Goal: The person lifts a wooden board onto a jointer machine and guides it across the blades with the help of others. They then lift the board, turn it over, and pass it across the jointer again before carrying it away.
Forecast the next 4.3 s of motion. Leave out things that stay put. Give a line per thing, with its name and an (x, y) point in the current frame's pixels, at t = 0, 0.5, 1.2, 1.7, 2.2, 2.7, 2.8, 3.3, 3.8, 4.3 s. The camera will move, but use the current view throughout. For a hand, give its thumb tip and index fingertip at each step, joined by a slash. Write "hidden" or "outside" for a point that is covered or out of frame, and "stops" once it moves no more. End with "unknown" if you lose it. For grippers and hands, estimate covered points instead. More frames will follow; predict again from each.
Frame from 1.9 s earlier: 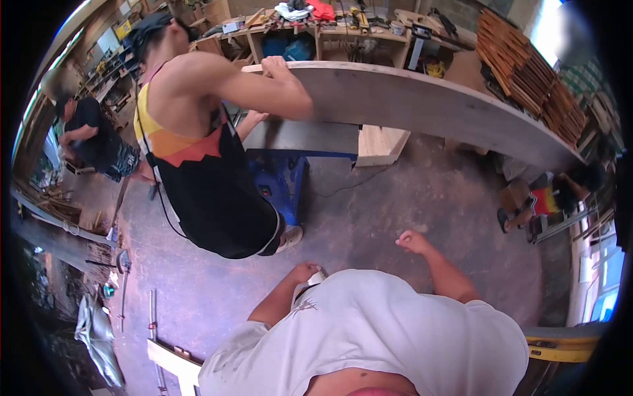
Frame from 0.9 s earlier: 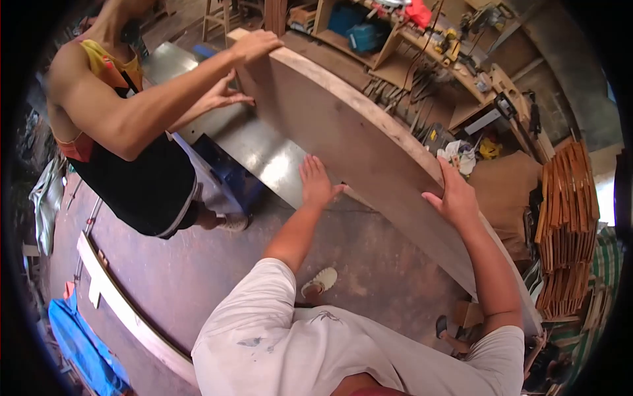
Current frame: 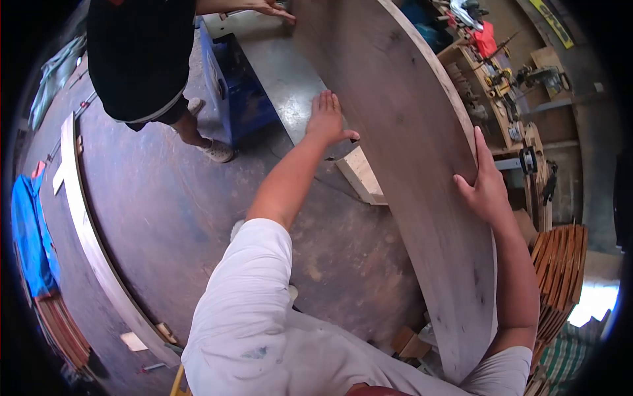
long wide wooden board: (420, 173) (417, 167) (417, 163) (420, 162) (421, 138) (395, 98) (394, 99) (404, 120) (407, 129) (405, 131)
right hand: (458, 177)/(479, 127) (455, 162)/(471, 112) (454, 161)/(471, 111) (454, 159)/(473, 111) (447, 152)/(468, 103) (421, 95)/(437, 47) (419, 94)/(436, 47) (418, 91)/(436, 46) (416, 87)/(433, 43) (417, 86)/(432, 42)

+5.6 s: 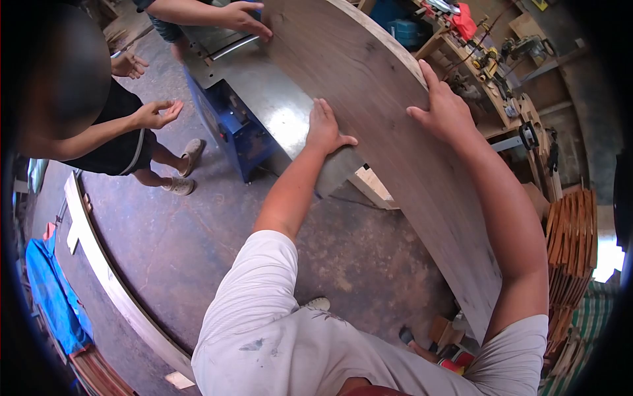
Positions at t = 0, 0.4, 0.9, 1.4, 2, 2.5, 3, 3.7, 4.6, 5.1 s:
long wide wooden board: (413, 156) (414, 156) (414, 159) (413, 158) (415, 158) (414, 156) (413, 154) hidden (403, 142) (396, 133)
right hand: (414, 110)/(424, 61) (410, 112)/(421, 62) (410, 115)/(419, 64) (407, 104)/(418, 57) (405, 105)/(419, 58) (404, 99)/(417, 53) (402, 96)/(414, 49) unknown

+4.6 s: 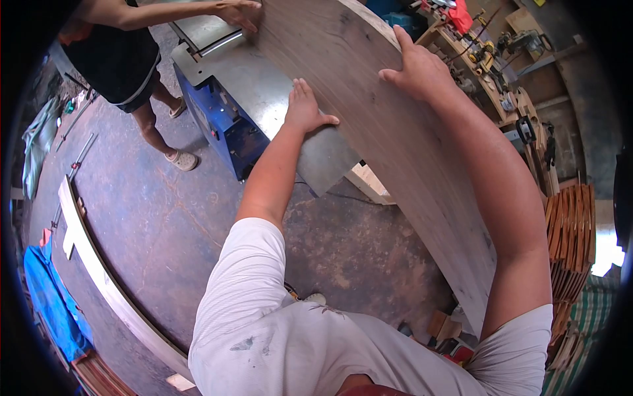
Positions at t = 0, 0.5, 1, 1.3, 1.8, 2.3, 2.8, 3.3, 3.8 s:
long wide wooden board: (404, 139) (395, 129) (385, 116) (376, 105) (359, 79) (327, 62) (314, 54) stops
right hand: (387, 73)/(399, 26) (377, 62)/(387, 18) (360, 47)/(371, 5) (346, 35)/outside (317, 14)/outside outside outside stops

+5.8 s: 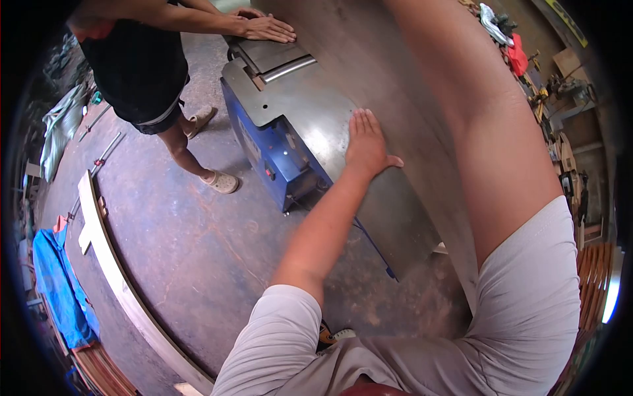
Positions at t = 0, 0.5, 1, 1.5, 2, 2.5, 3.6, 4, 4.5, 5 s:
long wide wooden board: hidden (358, 51) (326, 23) (371, 46) (414, 86) (423, 107) (365, 50) (353, 39) (333, 25) (325, 14)

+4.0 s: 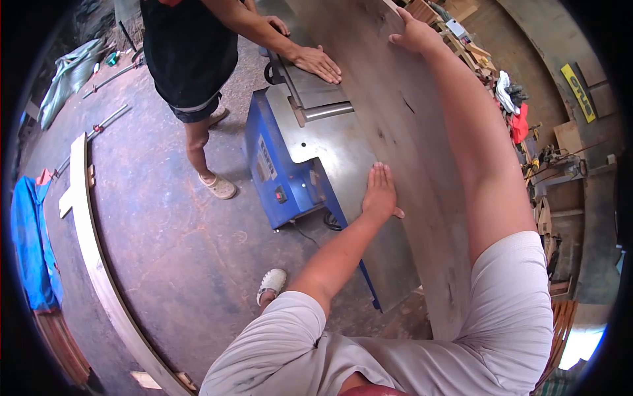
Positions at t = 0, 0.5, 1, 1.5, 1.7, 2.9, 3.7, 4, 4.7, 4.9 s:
long wide wooden board: (398, 109) (384, 90) (381, 77) (404, 107) (416, 132) (413, 128) (394, 103) (386, 88) (388, 80) (401, 98)
right hand: (392, 37)/(399, 6) (376, 19)/outside (362, 5)/outside (487, 235)/(509, 193) (489, 236)/(509, 197) (445, 111)/(456, 74) (408, 52)/(416, 23) (396, 35)/(403, 10) (448, 113)/(458, 74) (477, 190)/(496, 149)

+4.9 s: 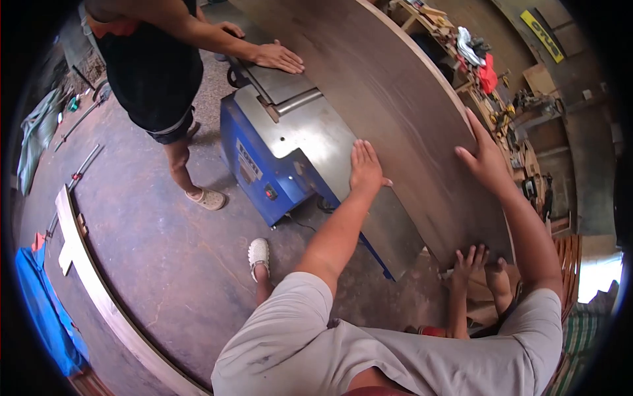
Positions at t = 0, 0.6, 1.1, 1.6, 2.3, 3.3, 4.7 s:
long wide wooden board: (366, 74) (357, 63) (337, 45) (319, 29) (287, 7) stops
left hand: (390, 183)/(364, 142) (388, 180)/(365, 143) (261, 289)/(251, 271) (188, 313)/(173, 299) (139, 260)/(133, 248) (106, 301)/(104, 286) (108, 315)/(108, 304)
right hand: (457, 147)/(467, 105) (437, 115)/(445, 74) (405, 71)/(410, 35) (376, 42)/(382, 10) (261, 325)/(271, 298) (245, 358)/(262, 351) (176, 361)/(190, 350)

